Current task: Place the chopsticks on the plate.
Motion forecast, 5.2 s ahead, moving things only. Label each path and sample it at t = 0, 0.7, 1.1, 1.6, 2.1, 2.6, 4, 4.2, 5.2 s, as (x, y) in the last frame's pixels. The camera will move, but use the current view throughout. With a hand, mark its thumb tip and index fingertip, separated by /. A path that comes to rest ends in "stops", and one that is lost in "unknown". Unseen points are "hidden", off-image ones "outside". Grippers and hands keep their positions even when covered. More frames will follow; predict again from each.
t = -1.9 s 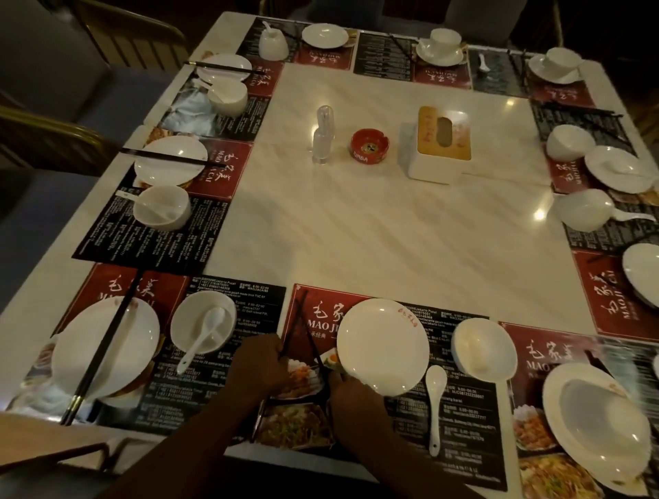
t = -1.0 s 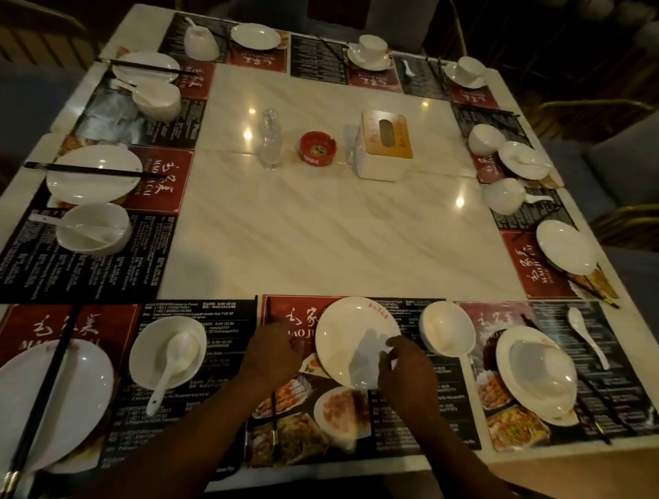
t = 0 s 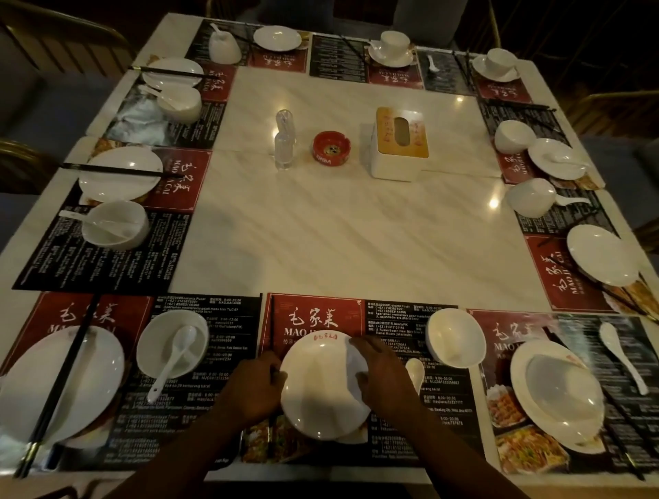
white plate with red lettering: (325, 385) (317, 398) (311, 398) (286, 410) (286, 410) (286, 410) (301, 405) stops
black chopstick: (272, 370) (272, 370) (251, 364) (242, 369) (213, 364) (293, 393) (314, 395) (313, 395) (315, 382)
black chopstick: (274, 376) (274, 376) (274, 376) (274, 376) (248, 367) (318, 389) (318, 396) (317, 396) (319, 382)
left hand: (286, 371)/(284, 371) (276, 372)/(277, 368) (259, 356)/(255, 355) (251, 357)/(250, 361) (225, 357)/(220, 350) (301, 374)/(299, 380) (284, 376)/(282, 353) (283, 376)/(282, 353) (274, 375)/(281, 354)
right hand: (356, 372)/(351, 333) (359, 381)/(360, 359) (362, 382)/(362, 368) (312, 349)/(311, 350) (252, 350)/(264, 337) (323, 356)/(326, 351) (300, 391)/(319, 360) (303, 390)/(318, 359) (321, 373)/(334, 358)

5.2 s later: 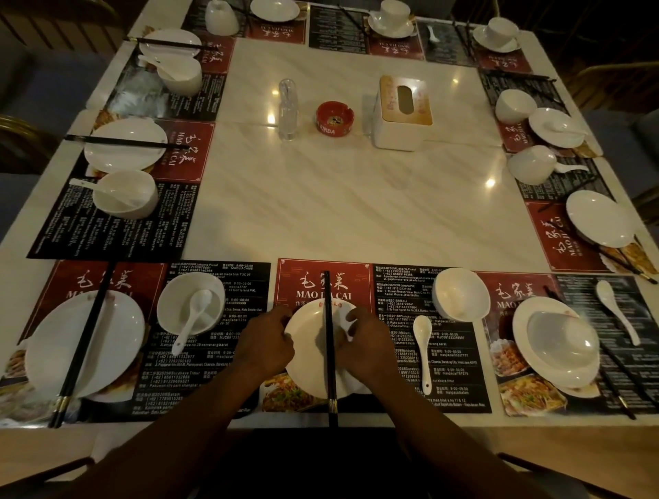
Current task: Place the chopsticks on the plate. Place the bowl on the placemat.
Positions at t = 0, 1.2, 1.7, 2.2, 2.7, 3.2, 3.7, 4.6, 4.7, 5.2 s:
small white bowl: (461, 295) (461, 295) (462, 294) (448, 294) (412, 287) stops
white ceramic spoon: (423, 350) (423, 350) (423, 350) (423, 350) (423, 350) (433, 345) (487, 309) (472, 288) (475, 285) (502, 288)
left hand: (289, 333)/(295, 314) (285, 332)/(294, 315) (337, 298)/(342, 287) (425, 296)/(428, 307) (393, 292)/(395, 278) (388, 294)/(395, 285) (390, 294)/(390, 282) (381, 289)/(386, 279) (381, 288)/(386, 279) (374, 288)/(383, 276)
right hand: (335, 329)/(346, 316) (371, 338)/(372, 335) (480, 305)/(485, 296) (480, 286)/(472, 284) (438, 284)/(432, 276) (420, 352)/(435, 339) (473, 327)/(471, 323) (419, 302)/(437, 307) (422, 295)/(433, 304) (431, 288)/(431, 279)

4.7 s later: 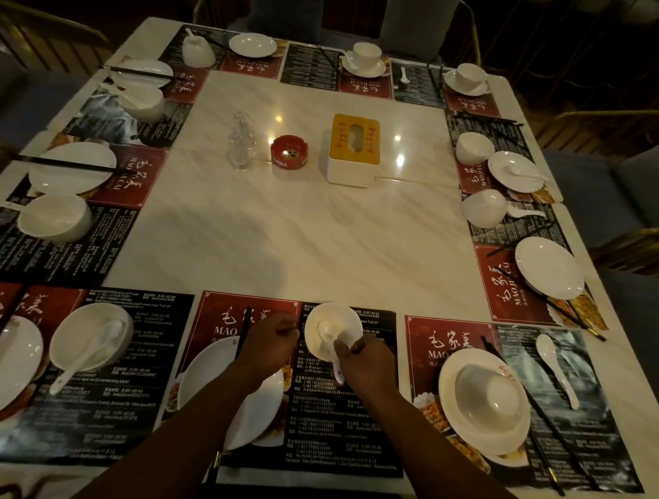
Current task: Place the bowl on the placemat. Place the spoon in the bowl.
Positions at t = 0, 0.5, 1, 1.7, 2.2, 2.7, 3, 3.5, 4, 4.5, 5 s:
small white bowl: (334, 331) (333, 332) (333, 360) stops
white ceramic spoon: (332, 348) (325, 362) (325, 362) (331, 383) stops
white ceramic spoon: (555, 367) (555, 367) (555, 367) (555, 367) (555, 367) (555, 367) (555, 367) (555, 367) (557, 363) (559, 359) (582, 398)
left hand: (295, 331)/(301, 321) (288, 330)/(297, 319) (282, 341)/(290, 328) (301, 355)/(308, 341) (300, 355)/(309, 341) (302, 359)/(310, 341) (301, 361)/(309, 342) (308, 330)/(315, 326) (421, 327)/(427, 319) (469, 353)/(463, 338) (479, 364)/(468, 348)
right hand: (337, 341)/(349, 352) (351, 333)/(357, 322) (355, 360)/(356, 353) (346, 397)/(352, 396) (340, 405)/(353, 390) (361, 365)/(360, 359) (360, 366)/(360, 358) (388, 359)/(386, 354) (536, 334)/(537, 335) (556, 378)/(561, 364) (582, 417)/(586, 403)

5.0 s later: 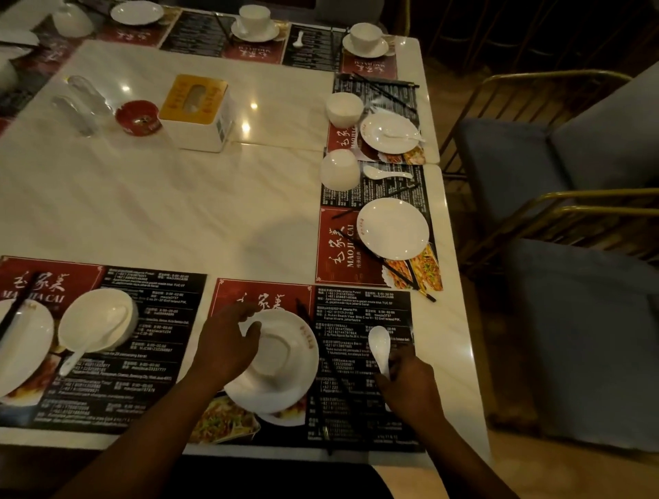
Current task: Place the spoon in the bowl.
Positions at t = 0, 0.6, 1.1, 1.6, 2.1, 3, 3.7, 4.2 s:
white ceramic spoon: (382, 358) (384, 373) stops
small white bowl: (269, 356) (273, 360) (268, 342) (348, 308) (353, 304) (358, 302) stops
white plate with red lettering: (271, 362) (271, 362) (271, 362) (271, 362) (271, 362) (271, 361) (249, 382) (256, 376)
left hand: (259, 322)/(254, 306) (244, 336)/(251, 318) (250, 321)/(258, 302) (323, 290)/(333, 277) (278, 297)/(282, 286) (251, 319)/(259, 303) (208, 357)/(214, 345) (211, 358)/(212, 351)
right hand: (378, 377)/(388, 363) (265, 393)/(293, 326) (255, 369)/(291, 313) (360, 298)/(360, 293) (371, 294)/(374, 288) (303, 382)/(319, 367) (290, 358)/(286, 351) (293, 344)/(290, 339)

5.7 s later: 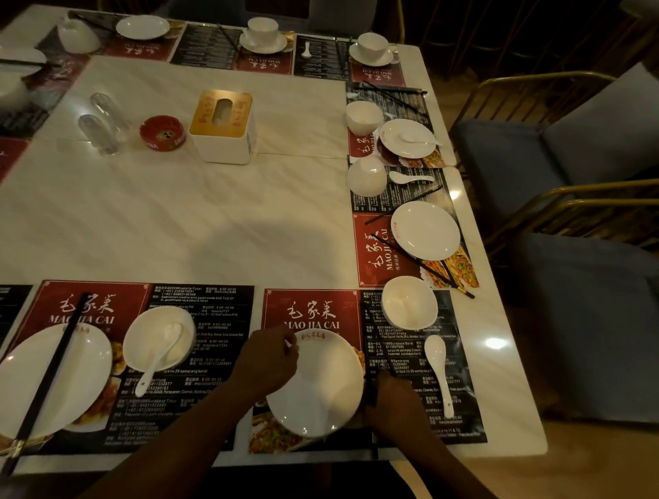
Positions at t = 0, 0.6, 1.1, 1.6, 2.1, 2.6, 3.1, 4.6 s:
black chopstick with gold band: (373, 386) (331, 368) (308, 380) (308, 382) (309, 382) (312, 381) stops
black chopstick with gold band: (379, 381) (367, 384) (390, 368) (324, 380) stops
left hand: (296, 343)/(295, 340) (330, 346)/(330, 339) (306, 362)/(306, 359) (308, 364)/(308, 363) (305, 356)/(305, 357) (304, 350)/(301, 344) (301, 352)/(298, 344) (281, 352)/(286, 342)
right hand: (358, 408)/(370, 389) (349, 383)/(353, 381) (387, 377)/(385, 366) (322, 372)/(324, 380) (303, 373)/(317, 366) (305, 377)/(317, 369) (306, 377)/(319, 371) (361, 369)/(361, 366)

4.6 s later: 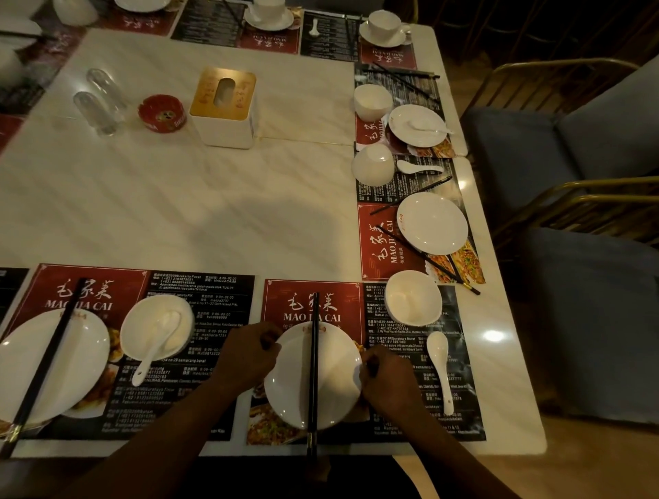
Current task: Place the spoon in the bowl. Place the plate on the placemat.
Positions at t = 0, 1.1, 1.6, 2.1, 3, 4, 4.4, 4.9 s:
white ceramic spoon: (441, 367) (441, 367) (441, 367) (441, 367) (441, 367) (450, 328) (417, 355) (417, 351)
small white bowl: (413, 298) (413, 298) (413, 298) (413, 299) (407, 335) stops
left hand: (281, 345)/(285, 335) (268, 339)/(274, 303) (270, 338)/(272, 303) (365, 290)/(366, 289) (384, 337)/(395, 327) (378, 323)/(390, 315) stops
right hand: (362, 364)/(361, 361) (380, 380)/(403, 342) (380, 381)/(402, 342) (443, 294)/(443, 284) (426, 332)/(421, 320) (450, 350)/(447, 347) (415, 368)/(432, 371) (414, 367)/(434, 367)

